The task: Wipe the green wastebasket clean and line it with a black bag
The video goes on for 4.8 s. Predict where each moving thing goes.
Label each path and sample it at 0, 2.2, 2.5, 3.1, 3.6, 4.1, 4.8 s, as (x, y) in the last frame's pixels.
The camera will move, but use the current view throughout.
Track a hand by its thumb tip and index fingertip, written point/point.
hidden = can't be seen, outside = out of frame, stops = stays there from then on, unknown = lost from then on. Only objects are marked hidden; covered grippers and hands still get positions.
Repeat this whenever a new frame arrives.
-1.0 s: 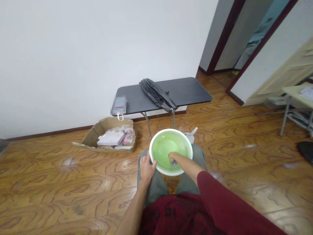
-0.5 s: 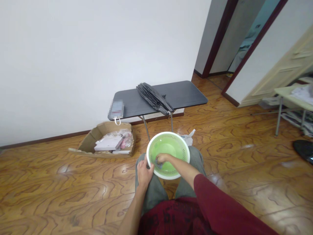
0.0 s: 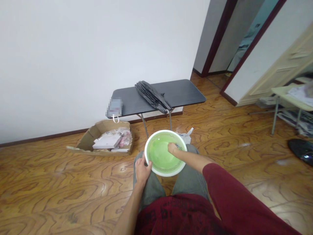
small pale wiping cloth: hidden hidden hidden (169, 169) (173, 150) (177, 134) (145, 141)

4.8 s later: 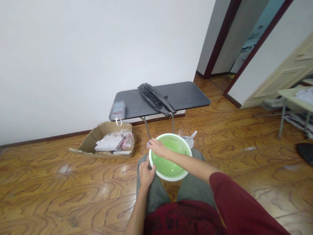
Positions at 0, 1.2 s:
small pale wiping cloth: (148, 145) (158, 135)
right hand: (151, 146)/(149, 146) (161, 138)/(158, 138)

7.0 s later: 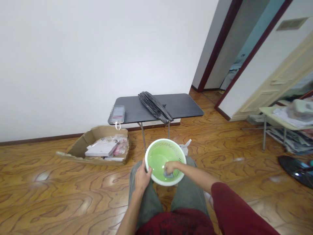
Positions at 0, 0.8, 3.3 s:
green wastebasket with white rim: (165, 162) (165, 158) (157, 162)
small pale wiping cloth: (168, 174) hidden (187, 115)
left hand: (149, 167)/(145, 158) (149, 159)/(146, 154) (154, 167)/(151, 169)

